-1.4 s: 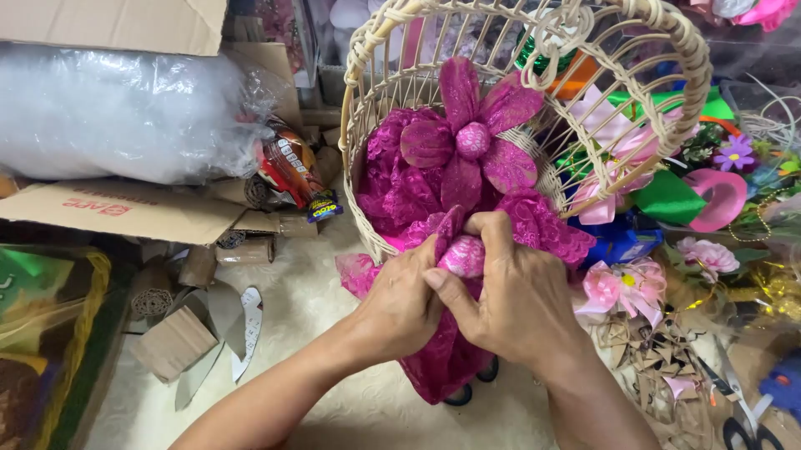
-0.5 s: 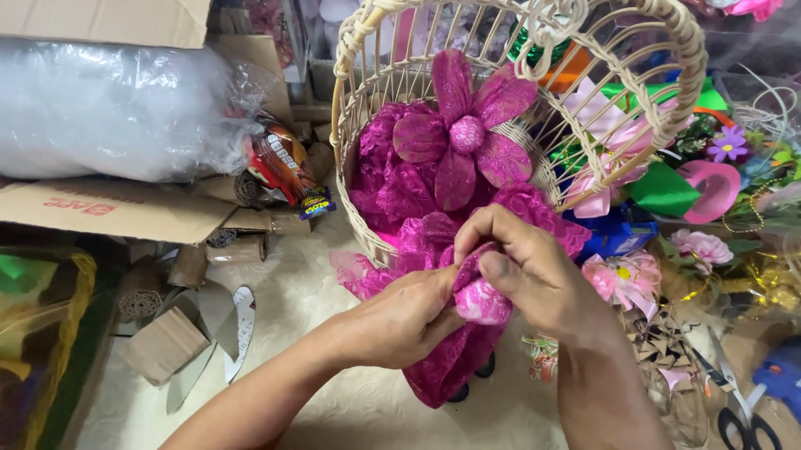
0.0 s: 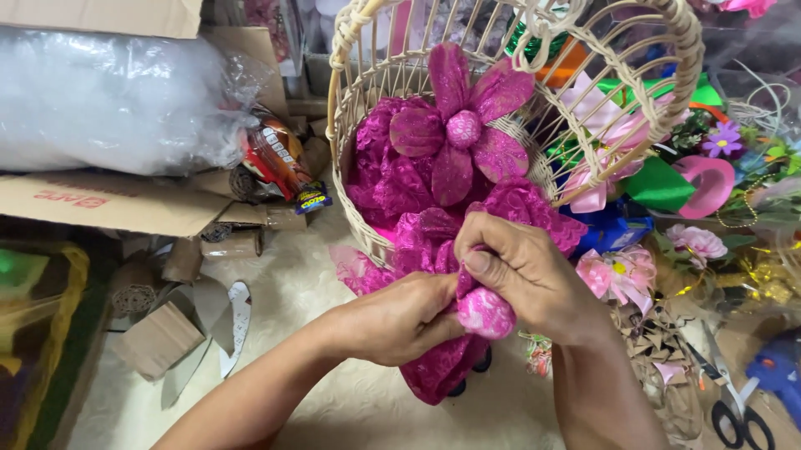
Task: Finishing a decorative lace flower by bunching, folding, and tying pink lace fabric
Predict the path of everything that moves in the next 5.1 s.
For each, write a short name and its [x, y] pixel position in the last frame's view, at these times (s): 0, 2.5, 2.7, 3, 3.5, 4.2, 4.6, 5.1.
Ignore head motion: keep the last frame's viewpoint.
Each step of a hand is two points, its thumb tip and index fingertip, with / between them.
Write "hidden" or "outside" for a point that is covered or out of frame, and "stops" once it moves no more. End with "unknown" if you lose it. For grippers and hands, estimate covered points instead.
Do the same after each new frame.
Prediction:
magenta lace bundle with ball and petals: [451, 285] hidden [160, 383] [223, 341] [293, 316] [318, 326] [312, 321] [319, 325]
right hand: [466, 254]/[467, 272] [278, 304]/[301, 284] [341, 343]/[348, 319] [368, 348]/[362, 340] [654, 322]/[644, 307] [564, 278]/[565, 267] [559, 266]/[563, 261] [561, 289]/[557, 289]

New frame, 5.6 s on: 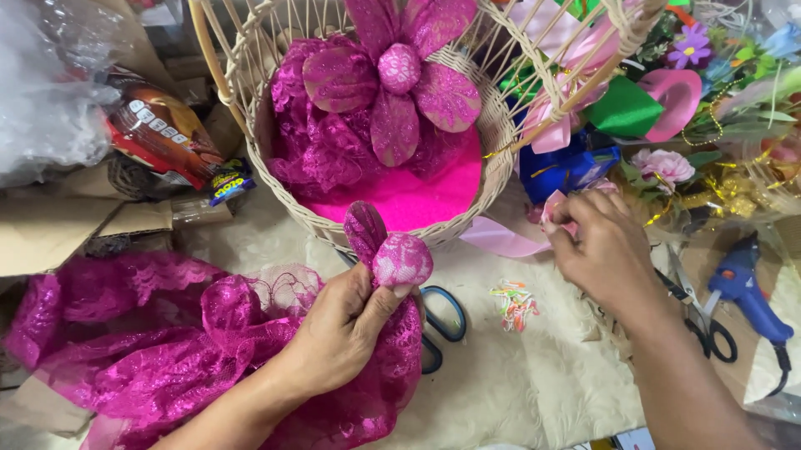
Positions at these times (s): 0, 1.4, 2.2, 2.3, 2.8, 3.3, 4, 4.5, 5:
magenta lace bundle with ball and petals: [250, 344] [242, 341] [246, 332] [248, 331] [252, 326] [242, 333] [248, 337] [247, 340] [246, 344]
blue-handled scissors: [431, 315] [431, 315] [523, 328] [604, 331] [576, 303] [562, 295] [564, 288] stops
left hand: [400, 282]/[400, 305] [401, 288]/[398, 302] [381, 294]/[364, 322] [381, 292]/[368, 317] [381, 289]/[370, 317] [383, 289]/[374, 314] [410, 298]/[390, 313] [414, 291]/[412, 301] [396, 277]/[405, 284]
right hand: [551, 227]/[557, 222] [484, 324]/[475, 302] [558, 376]/[532, 311] [640, 381]/[612, 311] [588, 339]/[587, 292] [582, 277]/[582, 251] [494, 319]/[488, 305] [467, 320]/[469, 320] [448, 293]/[448, 291]

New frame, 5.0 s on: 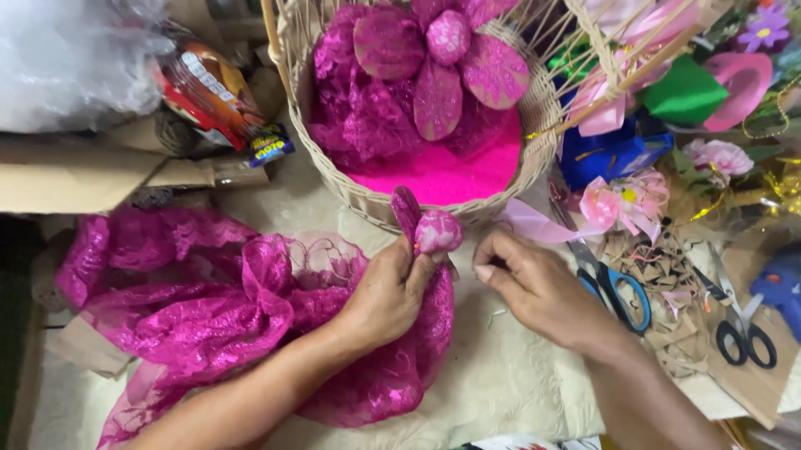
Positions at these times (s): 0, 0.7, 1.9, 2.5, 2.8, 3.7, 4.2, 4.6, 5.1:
small pale rubber band: hidden [478, 291] [472, 278] [514, 242] [511, 274] [439, 274] [506, 245] [503, 274] [448, 264]
left hand: [428, 254]/[436, 262] [435, 261]/[442, 266] [443, 271]/[441, 279] [443, 262]/[428, 282] [462, 284]/[455, 285] [446, 265]/[438, 280] [456, 292]/[451, 285] [435, 310]/[435, 305] [453, 270]/[443, 284]
right hand: [481, 273]/[481, 272] [487, 295]/[482, 289] [483, 274]/[482, 266] [515, 255]/[505, 200] [505, 291]/[504, 197] [461, 290]/[482, 262] [537, 238]/[528, 249] [526, 295]/[484, 279] [473, 319]/[470, 304]

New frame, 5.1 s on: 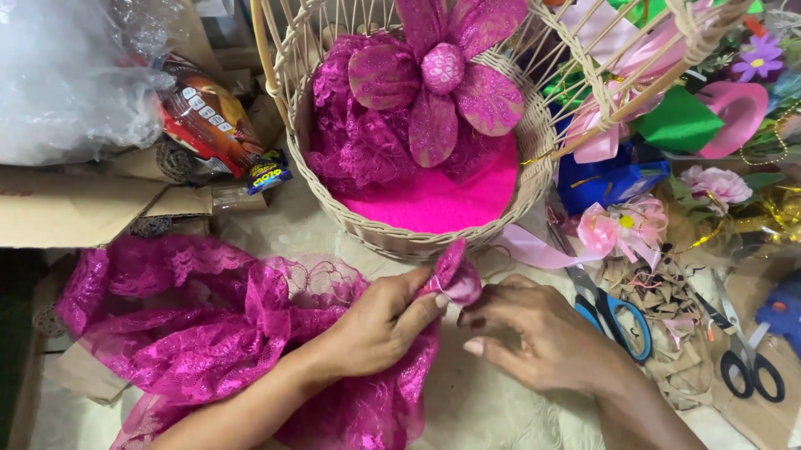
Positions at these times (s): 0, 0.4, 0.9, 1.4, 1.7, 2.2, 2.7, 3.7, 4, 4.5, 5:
small pale rubber band: [442, 290] [446, 290] [437, 276] [521, 296] [499, 275] [459, 315] [440, 291] [501, 264] [475, 274] [432, 290] [443, 291]
left hand: [446, 298]/[437, 311] [442, 300]/[463, 303] [435, 279]/[446, 283] [440, 309]/[481, 289] [454, 326]/[428, 323] [435, 289]/[413, 295] [454, 307]/[456, 302] [439, 299]/[442, 279] [428, 302]/[432, 300] [424, 277]/[402, 287] [445, 311]/[427, 307]
right hand: [467, 347]/[465, 331] [467, 318]/[468, 305] [476, 310]/[482, 305] [569, 297]/[561, 314] [523, 285]/[479, 269] [485, 351]/[453, 310] [463, 323]/[451, 316] [541, 273]/[488, 248] [531, 313]/[464, 289] [458, 349]/[448, 319] [458, 327]/[447, 304]

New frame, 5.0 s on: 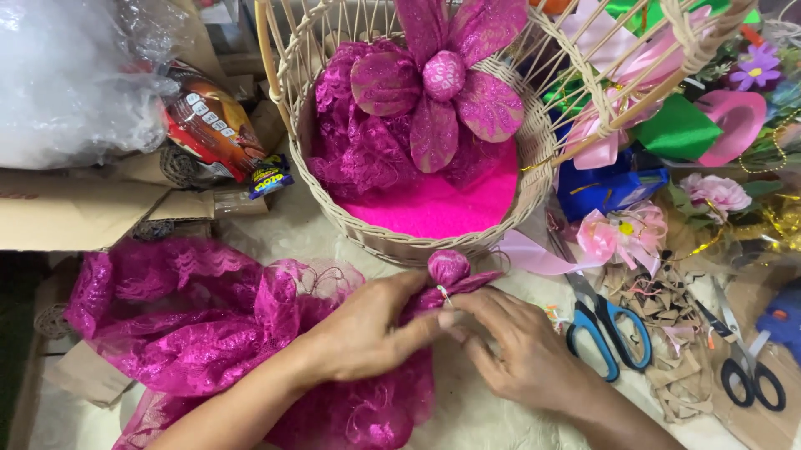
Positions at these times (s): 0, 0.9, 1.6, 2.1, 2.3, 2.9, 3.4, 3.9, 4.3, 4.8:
magenta lace bundle with ball and petals: [285, 328] [295, 333] [341, 323] [329, 318] [328, 318] [329, 321] [330, 321] [332, 318] [338, 317] [341, 317]
small pale rubber band: [444, 295] hidden [381, 341] hidden hidden hidden hidden hidden [460, 318] hidden
left hand: [446, 315]/[428, 311] [378, 306]/[351, 334] [383, 379]/[401, 377] [437, 343]/[459, 330] [441, 354]/[465, 328] [423, 350]/[420, 343] [449, 352]/[481, 312] [442, 341]/[457, 287] [460, 334]/[450, 310] [447, 312]/[464, 278]
right hand: [459, 331]/[448, 308] [427, 340]/[415, 313] [498, 265]/[490, 254] [500, 275]/[489, 260] [500, 282]/[487, 262] [500, 326]/[476, 266] [503, 291]/[490, 276] [508, 305]/[499, 289] [510, 307]/[503, 287] [508, 295]/[496, 269]

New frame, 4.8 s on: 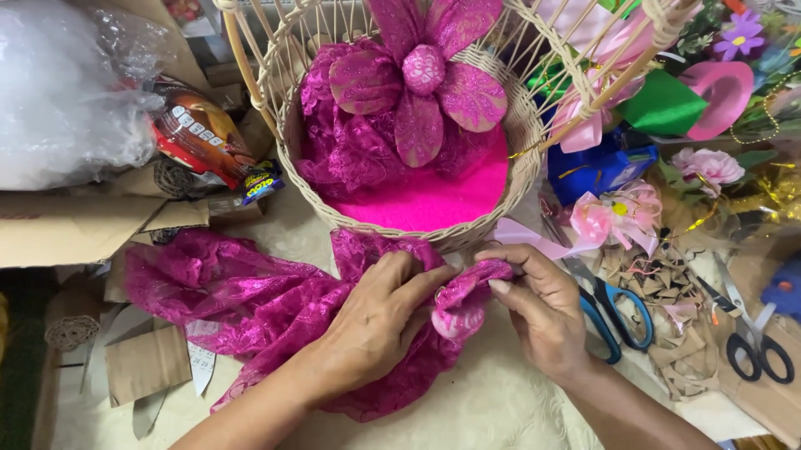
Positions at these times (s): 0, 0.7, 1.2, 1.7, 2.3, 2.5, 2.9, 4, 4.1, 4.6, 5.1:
magenta lace bundle with ball and petals: [332, 312] [326, 315] [321, 326] [321, 329] [347, 322] [360, 318] [386, 327] [387, 351] [386, 349] [370, 355] [369, 353]
left hand: [436, 302]/[451, 267] [446, 320]/[436, 290] [429, 338]/[426, 320] [444, 382]/[450, 322] [444, 389]/[477, 380] [452, 421]/[490, 402] [404, 422]/[424, 404] [418, 431]/[426, 425] [416, 430]/[434, 426] [408, 430]/[439, 421] [422, 449]/[450, 427]
right hand: [496, 282]/[483, 257] [449, 339]/[455, 257] [440, 343]/[440, 275] [452, 375]/[448, 302] [523, 298]/[490, 249] [455, 318]/[434, 306] [439, 342]/[422, 328] [481, 382]/[463, 374] [498, 358]/[481, 346] [409, 372]/[398, 363] [377, 390]/[369, 383]

